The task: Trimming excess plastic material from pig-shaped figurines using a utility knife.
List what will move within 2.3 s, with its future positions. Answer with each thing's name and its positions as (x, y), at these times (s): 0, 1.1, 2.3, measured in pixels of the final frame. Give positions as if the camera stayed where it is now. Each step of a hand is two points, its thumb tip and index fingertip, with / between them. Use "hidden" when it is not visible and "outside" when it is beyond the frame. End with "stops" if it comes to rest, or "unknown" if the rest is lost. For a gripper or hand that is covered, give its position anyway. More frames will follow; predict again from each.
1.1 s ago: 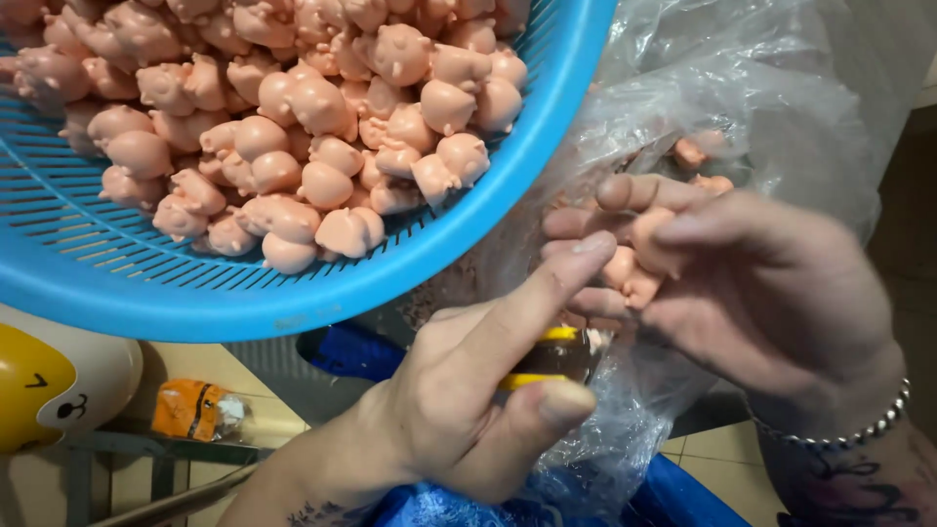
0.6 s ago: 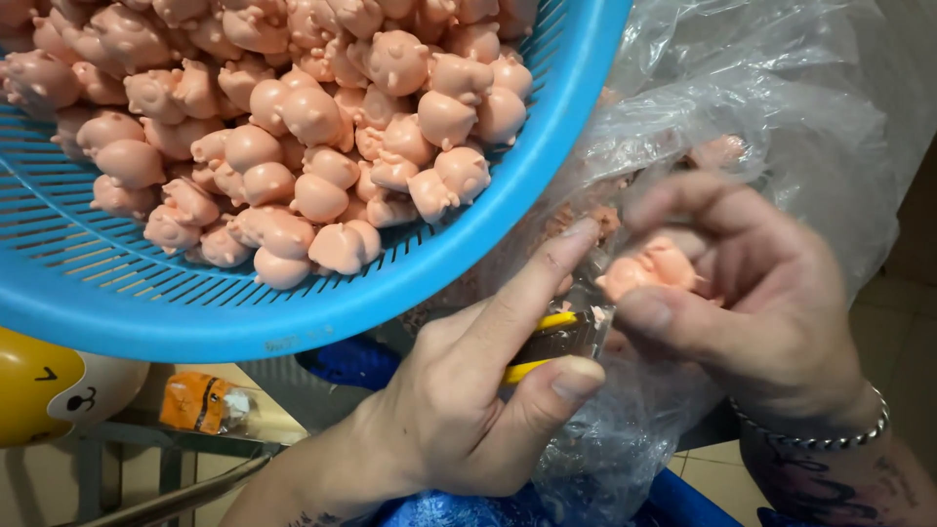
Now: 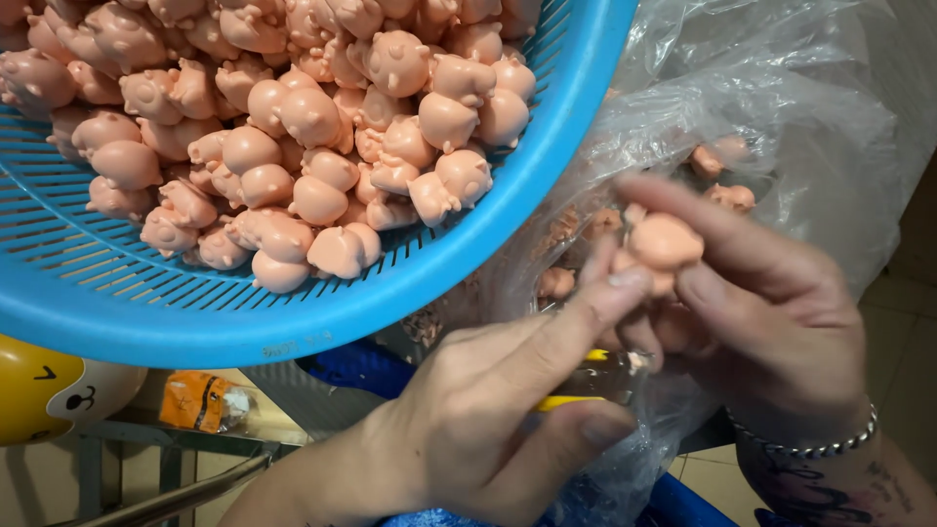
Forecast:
pink pig figurine: (659, 252) (644, 339) (639, 291)
yellow utility knife: (586, 379) (578, 342) (583, 344)
left hand: (621, 416)/(630, 282) (586, 363)/(594, 264) (610, 378)/(589, 253)
right hand: (686, 282)/(630, 187) (615, 371)/(632, 281) (682, 308)/(643, 242)

